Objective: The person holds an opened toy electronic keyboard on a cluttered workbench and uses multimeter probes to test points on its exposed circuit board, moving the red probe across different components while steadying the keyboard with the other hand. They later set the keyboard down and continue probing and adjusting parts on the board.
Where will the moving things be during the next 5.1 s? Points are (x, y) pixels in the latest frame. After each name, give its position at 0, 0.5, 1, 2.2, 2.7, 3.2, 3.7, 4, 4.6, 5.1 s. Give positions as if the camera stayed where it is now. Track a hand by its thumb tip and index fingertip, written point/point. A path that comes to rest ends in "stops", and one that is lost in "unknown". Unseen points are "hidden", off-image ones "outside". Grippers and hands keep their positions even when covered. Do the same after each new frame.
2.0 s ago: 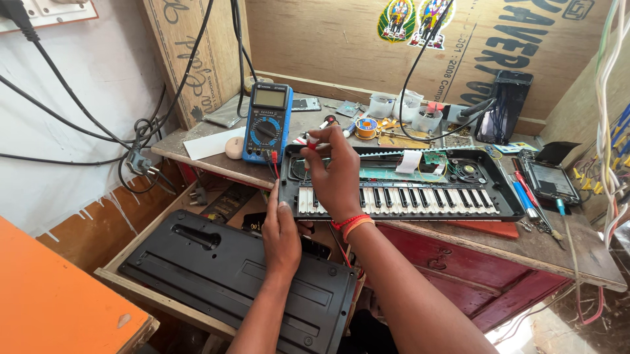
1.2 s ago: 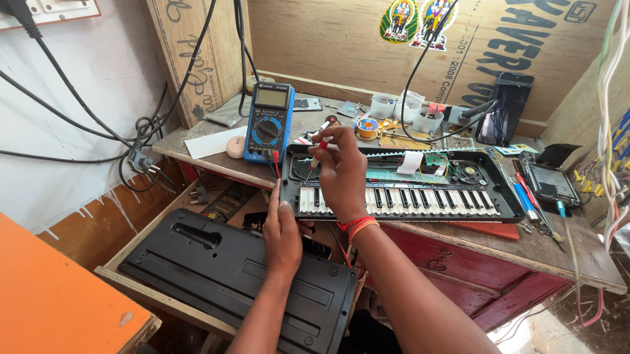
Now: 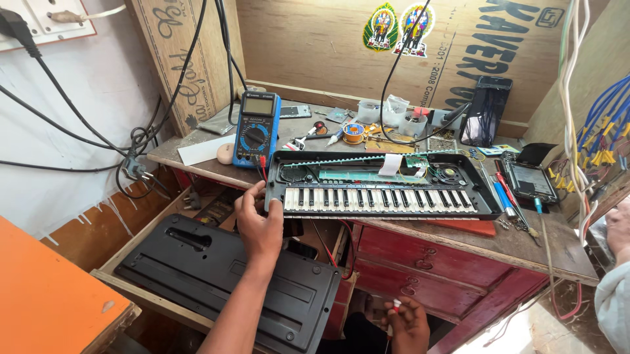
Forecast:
red and white screwdriver: (393, 312) (394, 317) (395, 319) (394, 321) (410, 211) (411, 162) (419, 182) (426, 160) (407, 147) (380, 169)
left hand: (274, 198)/(262, 181) (287, 189)/(286, 186) (290, 184)/(288, 183) (313, 185)/(314, 182) (319, 187)/(318, 186) (321, 182)/(315, 181) (335, 174)/(327, 173) (345, 185)/(347, 174) (342, 179)/(345, 181) (338, 180)/(343, 181)
right hand: (391, 310)/(400, 298) (393, 311)/(401, 300) (395, 315)/(402, 304) (392, 315)/(399, 304) (419, 200)/(428, 195) (423, 153)/(437, 154) (441, 158)/(451, 173) (436, 155)/(430, 156) (416, 141)/(403, 145) (380, 176)/(381, 174)

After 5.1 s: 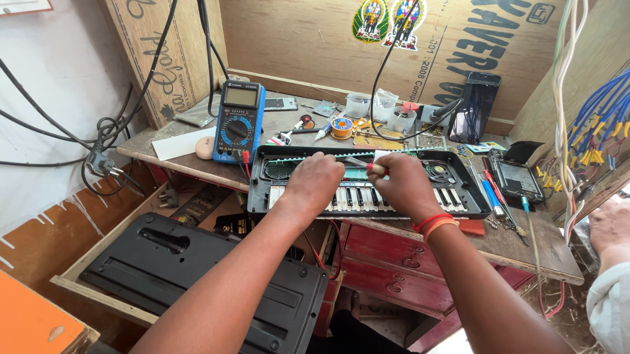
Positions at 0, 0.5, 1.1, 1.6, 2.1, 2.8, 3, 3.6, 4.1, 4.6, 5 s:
red and white screwdriver: (372, 167) (368, 173) (362, 172) (439, 155) (424, 173) (416, 170) (428, 164) (428, 164) (412, 165) (424, 159) (414, 176)
left hand: (328, 178)/(333, 179) (329, 180)/(333, 177) (331, 178)/(333, 178) (346, 175)/(344, 175) (356, 173)/(352, 176) (354, 174)/(351, 177) (355, 175)/(353, 176) (398, 168)/(400, 174) (404, 175)/(411, 174) (399, 174)/(402, 172) (394, 169)/(396, 169)
right hand: (372, 174)/(374, 172) (364, 179)/(373, 180) (369, 180)/(371, 178) (426, 166)/(428, 161) (427, 183)/(431, 172) (427, 179)/(428, 177) (437, 174)/(431, 173) (422, 177)/(421, 176) (409, 176)/(410, 169) (416, 168)/(414, 166) (410, 183)/(415, 177)

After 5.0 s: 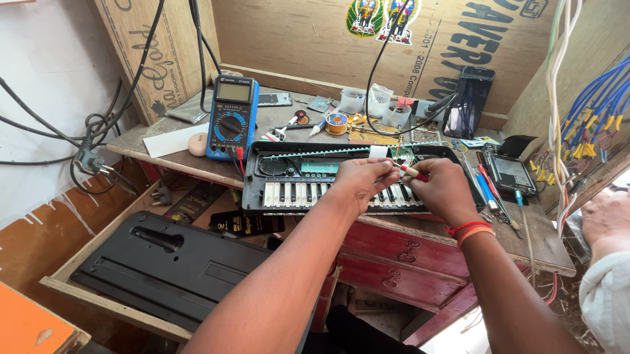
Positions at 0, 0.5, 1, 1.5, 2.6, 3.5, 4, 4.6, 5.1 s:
red and white screwdriver: (409, 171) (400, 169) (401, 165) (409, 155) (524, 201) (528, 210) (537, 209) (543, 207) (532, 203)
left hand: (390, 164)/(392, 164) (385, 165)/(386, 163) (383, 166)/(385, 164) (392, 166)/(394, 164) (505, 198)/(505, 198) (499, 211)/(497, 207) (505, 205)/(509, 209) (485, 258)/(474, 248) (464, 278)/(463, 238)
right hand: (406, 178)/(410, 172) (396, 177)/(405, 171) (402, 174)/(405, 169) (400, 165)/(399, 163) (517, 211)/(525, 200) (518, 218)/(531, 210) (523, 214)/(535, 211) (530, 207)/(528, 211) (519, 205)/(518, 205)

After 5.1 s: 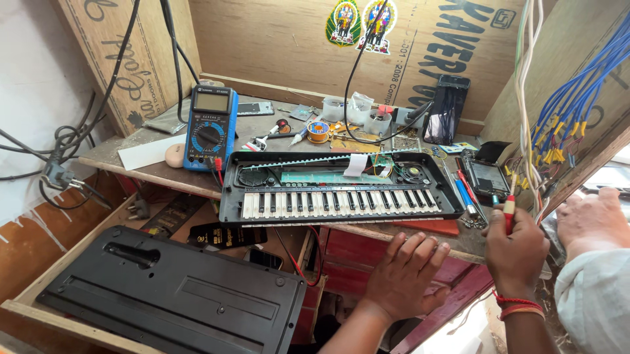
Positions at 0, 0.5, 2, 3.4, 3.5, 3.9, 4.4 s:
red and white screwdriver: (509, 207) (463, 176) (425, 171) (512, 169) (485, 167) (442, 181) (445, 179)
left hand: (445, 285)/(443, 244) (445, 282)/(442, 245) (443, 298)/(439, 244) (449, 303)/(442, 245) (448, 299)/(440, 243) (415, 255)/(415, 247) (318, 187)/(305, 170)
right hand: (496, 210)/(496, 209) (459, 177)/(470, 173) (425, 180)/(426, 166) (515, 164)/(506, 162) (490, 159)/(481, 159) (429, 174)/(434, 167) (434, 168)/(433, 162)

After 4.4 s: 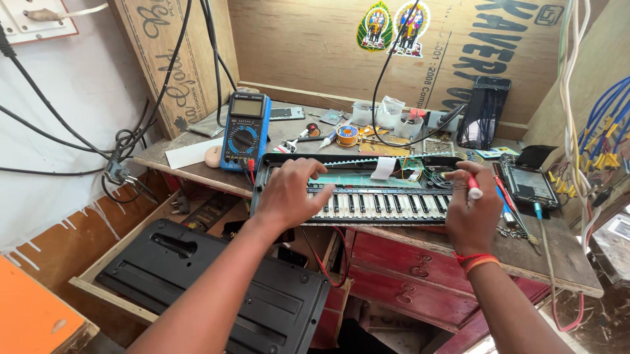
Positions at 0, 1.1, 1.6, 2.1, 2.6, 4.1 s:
red and white screwdriver: (471, 183) (455, 179) (451, 182) stops
left hand: (338, 187)/(327, 171) (331, 183)/(327, 169) (339, 189)/(332, 184) (337, 199)/(338, 188) (338, 194)/(333, 187) (337, 183)/(334, 183)
right hand: (459, 171)/(459, 166) (445, 188)/(446, 167) (437, 184)/(441, 173) (439, 182)/(441, 175) (439, 181)/(441, 174) (447, 192)/(443, 174)

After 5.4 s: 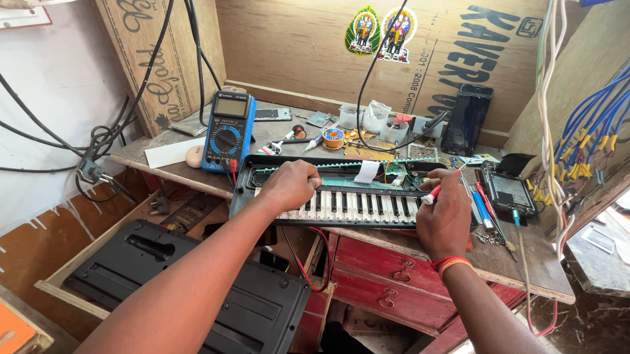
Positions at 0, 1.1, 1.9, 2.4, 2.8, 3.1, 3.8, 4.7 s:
red and white screwdriver: (438, 189) (450, 192) (453, 194) (454, 193) (454, 192) (449, 191) (427, 190) (432, 187)
right hand: (433, 199)/(433, 176) (433, 199)/(453, 180) (443, 203)/(455, 178) (444, 203)/(455, 178) (443, 204)/(456, 180) (438, 201)/(450, 181) (424, 202)/(421, 182) (431, 198)/(428, 172)

